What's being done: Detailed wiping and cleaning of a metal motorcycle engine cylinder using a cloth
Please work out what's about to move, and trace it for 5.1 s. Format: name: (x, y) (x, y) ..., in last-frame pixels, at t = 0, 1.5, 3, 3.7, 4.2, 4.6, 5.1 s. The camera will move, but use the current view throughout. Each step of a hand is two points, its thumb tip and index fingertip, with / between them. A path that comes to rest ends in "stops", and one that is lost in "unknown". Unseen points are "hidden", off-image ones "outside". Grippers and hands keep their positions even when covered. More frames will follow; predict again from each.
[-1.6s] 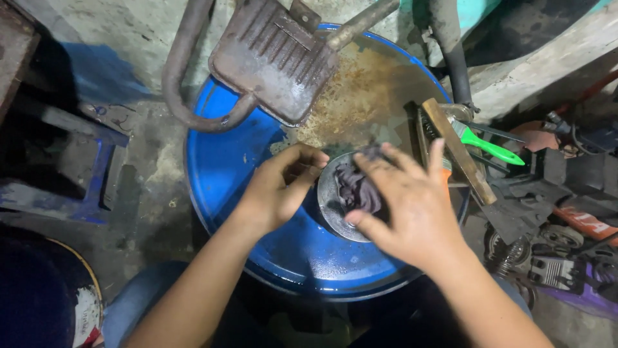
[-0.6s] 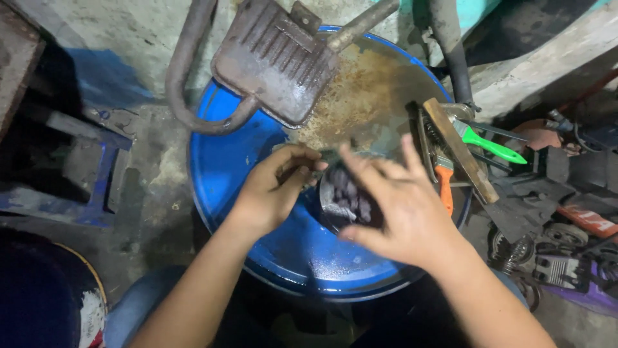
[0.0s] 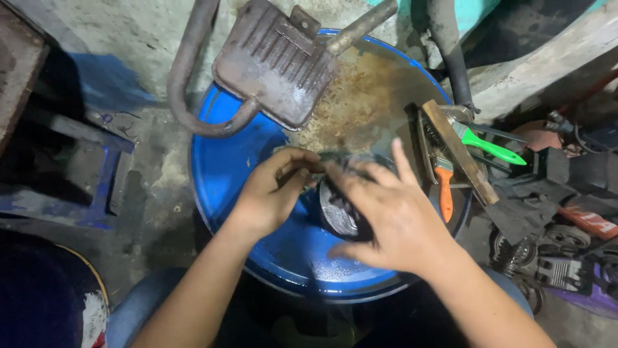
dark purple-grey cloth: (352, 193) (368, 194) stops
left hand: (308, 171)/(317, 161) (324, 175)/(326, 164) (322, 179)/(329, 166) stops
right hand: (326, 256)/(334, 166) (399, 251)/(382, 210) (434, 220)/(414, 165) (424, 232)/(397, 183) (416, 238)/(398, 188) (418, 225)/(406, 178) (420, 219)/(404, 174)

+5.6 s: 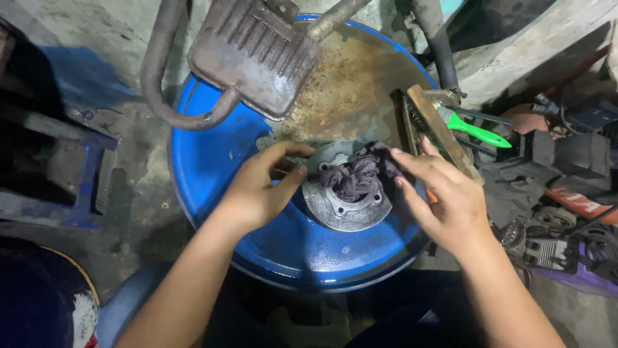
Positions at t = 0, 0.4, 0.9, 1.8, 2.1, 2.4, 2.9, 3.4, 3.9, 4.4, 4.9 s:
dark purple-grey cloth: (359, 175) (360, 176) (356, 178) (355, 176) (353, 182) (352, 178) (350, 186) (355, 180) (351, 183) (365, 175) (389, 166)
left hand: (303, 169)/(313, 153) (304, 169)/(313, 155) (301, 166)/(313, 148) (302, 166)/(313, 148) (301, 165)/(312, 147) (301, 165)/(313, 147) (302, 167)/(314, 148) (305, 166)/(313, 148) (305, 166)/(311, 148) (336, 184)/(336, 179) (345, 189)/(347, 181)
right hand: (398, 181)/(397, 156) (398, 183)/(407, 178) (393, 184)/(397, 184) (388, 185)/(395, 185) (377, 197)/(386, 198) (379, 191)/(390, 193) (363, 210)/(378, 217) (380, 198)/(389, 203) (371, 208)/(378, 210) (401, 164)/(402, 160) (430, 153)/(435, 150)

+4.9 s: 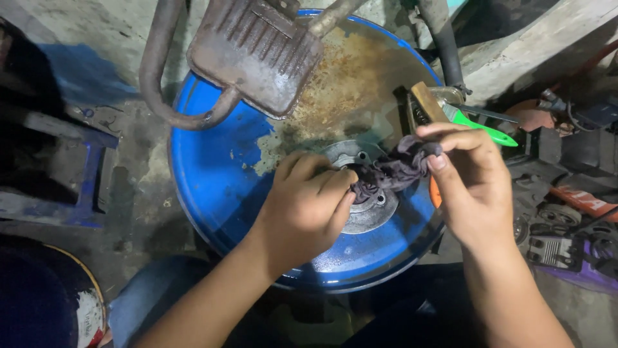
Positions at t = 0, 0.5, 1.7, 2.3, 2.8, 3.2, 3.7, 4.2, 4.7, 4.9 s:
dark purple-grey cloth: (394, 168) (372, 181) (396, 170) (457, 182) (457, 170) (365, 161) (371, 172) (385, 169) (405, 174) (407, 176)
left hand: (349, 192)/(351, 183) (356, 210)/(353, 174) (369, 216)/(358, 146) (375, 190)/(369, 130) (349, 170)/(346, 180) (323, 157)/(318, 106) (346, 187)/(352, 142) (365, 195)/(372, 182) (370, 201)/(361, 171) (377, 213)/(365, 181)
right hand: (436, 155)/(441, 152) (370, 206)/(369, 175) (440, 171)/(473, 157) (501, 212)/(538, 182) (496, 213)/(563, 197) (404, 186)/(420, 175) (386, 200)/(386, 181) (419, 168)/(423, 160) (463, 138)/(474, 131) (463, 139)/(474, 133)

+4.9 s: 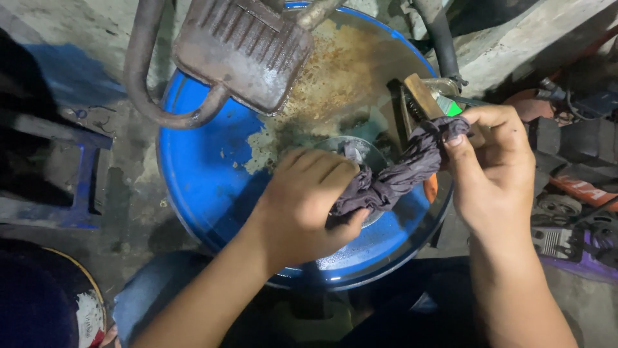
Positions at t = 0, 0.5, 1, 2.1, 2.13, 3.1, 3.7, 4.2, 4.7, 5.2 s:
dark purple-grey cloth: (398, 172) (396, 171) (394, 171) (376, 169) (374, 168) (364, 167) (360, 170) (363, 168) (354, 179) (356, 176)
left hand: (366, 211)/(354, 179) (361, 205)/(357, 167) (339, 186)/(345, 167) (328, 190)/(331, 190) (329, 187)/(333, 188) (323, 187)/(311, 193) (314, 195)/(324, 195) (326, 218)/(336, 188) (301, 208)/(332, 185) (306, 197)/(327, 165)
right hand: (455, 133)/(465, 126) (446, 135)/(457, 129) (438, 146)/(447, 136) (406, 144)/(412, 129) (403, 144)/(409, 129) (401, 136)/(402, 122) (387, 139)/(389, 132) (387, 138)/(388, 130) (362, 162)/(359, 160) (371, 153)/(368, 147)

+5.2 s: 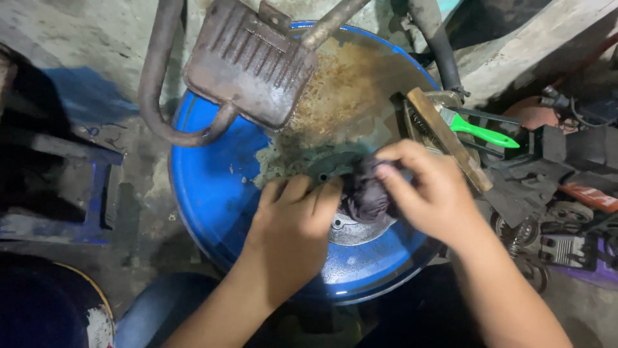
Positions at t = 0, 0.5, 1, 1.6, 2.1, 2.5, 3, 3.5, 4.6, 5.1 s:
dark purple-grey cloth: (366, 191) (393, 179) (384, 189) (368, 190) (361, 195) (364, 194) (363, 195) (350, 189) (323, 215) (342, 195)
left hand: (318, 212)/(337, 181) (338, 207)/(356, 181) (356, 227)/(368, 207) (338, 199)/(337, 179) (337, 228)/(331, 169) (349, 248)/(330, 167) (348, 247)/(326, 167) (350, 249)/(311, 172) (333, 236)/(304, 180) (348, 249)/(305, 176)
right hand: (380, 169)/(376, 162) (423, 151)/(428, 140) (416, 172)/(408, 169) (393, 190)/(391, 178) (388, 210)/(396, 206) (390, 218)/(391, 214) (393, 211)/(395, 207) (372, 173)/(343, 165) (312, 252)/(314, 227) (315, 191)/(327, 158)

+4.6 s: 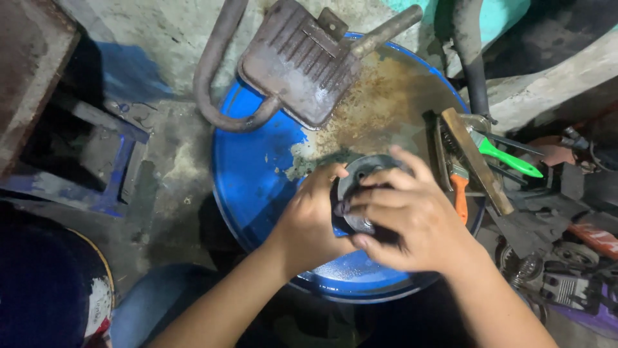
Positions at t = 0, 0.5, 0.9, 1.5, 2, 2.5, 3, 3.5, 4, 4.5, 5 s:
dark purple-grey cloth: (363, 207) (379, 192) (368, 200) (371, 203) (354, 210) (358, 185) (368, 211) (364, 200) (373, 178) (365, 210) (370, 190)
left hand: (364, 230)/(344, 174) (375, 245)/(345, 170) (373, 246)/(347, 171) (369, 233)/(348, 164) (367, 232)/(347, 163) (368, 236)/(347, 163) (360, 234)/(351, 166) (375, 247)/(349, 165) (376, 248)/(351, 167) (372, 239)/(346, 164) (373, 246)/(347, 163)
right hand: (351, 239)/(351, 218) (354, 185)/(368, 156) (364, 205)/(353, 187) (356, 200)/(352, 174) (355, 222)/(347, 214) (353, 223)/(346, 197) (369, 247)/(367, 243) (360, 213)/(362, 210) (368, 185)/(366, 168) (361, 215)/(348, 210) (369, 196)/(363, 163)

